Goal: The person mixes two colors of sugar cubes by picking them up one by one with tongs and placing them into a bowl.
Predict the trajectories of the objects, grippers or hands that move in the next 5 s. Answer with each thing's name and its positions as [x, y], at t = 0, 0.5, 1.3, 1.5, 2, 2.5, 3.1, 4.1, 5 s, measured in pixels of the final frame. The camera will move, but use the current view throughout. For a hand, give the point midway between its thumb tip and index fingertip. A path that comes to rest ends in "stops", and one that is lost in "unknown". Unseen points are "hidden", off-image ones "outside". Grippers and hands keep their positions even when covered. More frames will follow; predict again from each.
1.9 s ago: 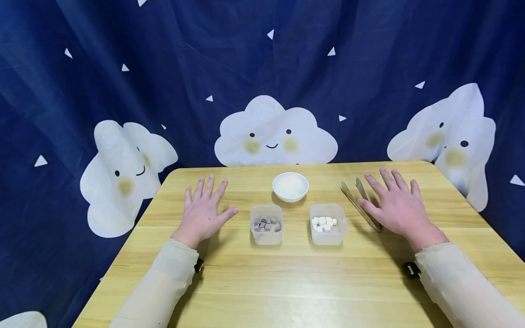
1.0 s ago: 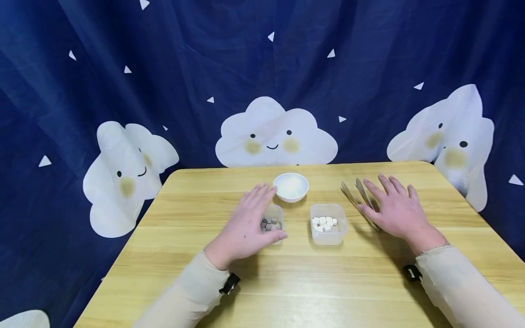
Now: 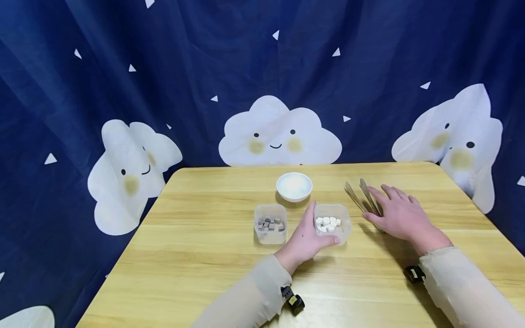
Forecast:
metal tongs: [363, 202] [364, 203] [361, 197] [359, 195] [353, 195] [351, 206] [343, 212] [339, 217] [341, 212]
right hand: [365, 201] [367, 201] [370, 206] [364, 196] [359, 198] [358, 208] [351, 215] [350, 222] [352, 214]

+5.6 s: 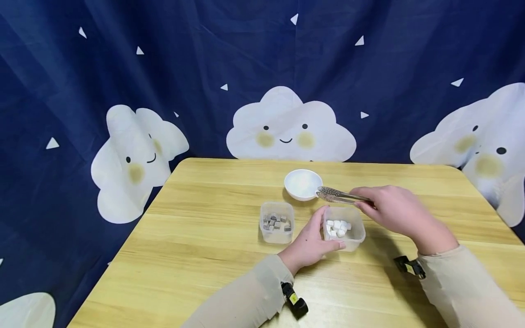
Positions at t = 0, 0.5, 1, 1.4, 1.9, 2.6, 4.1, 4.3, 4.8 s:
metal tongs: [343, 196] [339, 191] [337, 190] [339, 192] [358, 202] [358, 218] [355, 215] [357, 210] [339, 196]
white sugar cube: [319, 192] [317, 187] [307, 192] stops
white sugar cube: hidden hidden hidden hidden hidden hidden [332, 215] [333, 209] [315, 195]
right hand: [352, 200] [347, 196] [345, 195] [346, 197] [364, 207] [369, 222] [366, 218] [367, 213] [348, 200]

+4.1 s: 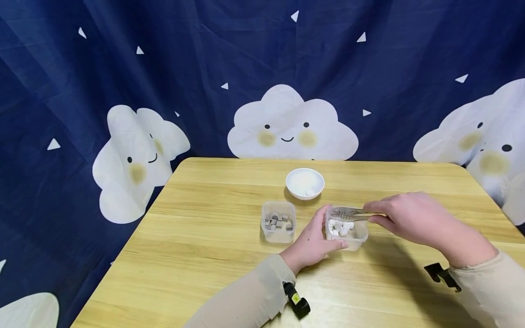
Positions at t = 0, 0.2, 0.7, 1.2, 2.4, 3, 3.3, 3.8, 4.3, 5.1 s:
metal tongs: [357, 214] [359, 209] [341, 195] [334, 186] [333, 185] [359, 195] [370, 207] [363, 216] [354, 223] [353, 224]
white sugar cube: [333, 214] [334, 208] [317, 194] [314, 183] [311, 187] hidden hidden hidden hidden hidden
right hand: [368, 217] [369, 212] [350, 199] [342, 190] [340, 189] [364, 199] [377, 210] [371, 221] [366, 230] [368, 231]

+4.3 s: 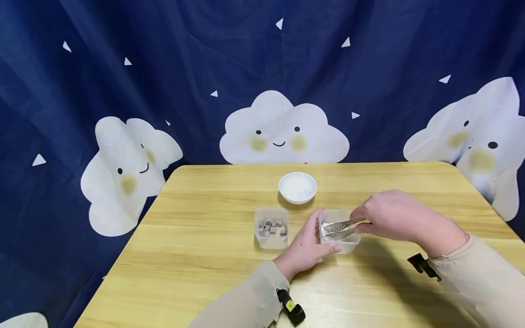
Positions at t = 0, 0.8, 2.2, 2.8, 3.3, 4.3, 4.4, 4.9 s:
metal tongs: [345, 226] [345, 227] [332, 190] [331, 189] [333, 189] [353, 202] [355, 209] [347, 217]
white sugar cube: hidden [326, 229] [310, 189] [311, 187] [311, 189] hidden hidden hidden
right hand: [358, 233] [359, 233] [339, 192] [340, 192] [339, 193] [362, 205] [364, 210] [358, 224]

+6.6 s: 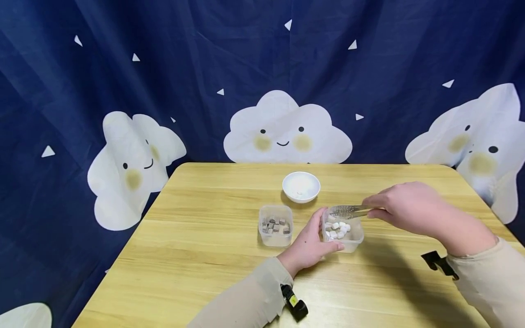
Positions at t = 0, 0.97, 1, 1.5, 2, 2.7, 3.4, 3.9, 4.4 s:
metal tongs: [354, 211] [341, 183] [340, 183] [335, 182] [336, 183] [353, 197] [352, 217] [346, 220] [350, 214]
white sugar cube: [332, 213] [321, 182] [320, 181] [317, 181] hidden hidden hidden hidden hidden
right hand: [367, 214] [349, 187] [348, 187] [345, 189] [343, 188] [361, 200] [364, 218] [359, 223] [363, 218]

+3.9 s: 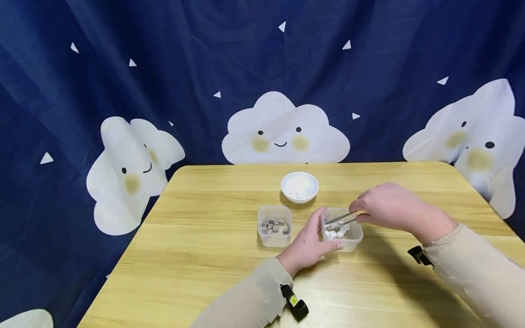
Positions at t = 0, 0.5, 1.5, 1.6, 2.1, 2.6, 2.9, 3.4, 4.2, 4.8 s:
metal tongs: [345, 219] [348, 213] [342, 186] [340, 183] [335, 180] [332, 181] [332, 181] [347, 189] [358, 220] [346, 224]
white sugar cube: [327, 224] [327, 217] [321, 185] [321, 181] [316, 177] [313, 179] hidden hidden hidden hidden
right hand: [357, 222] [361, 217] [352, 190] [350, 187] [342, 184] [339, 186] [339, 187] [352, 191] [367, 220] [356, 230]

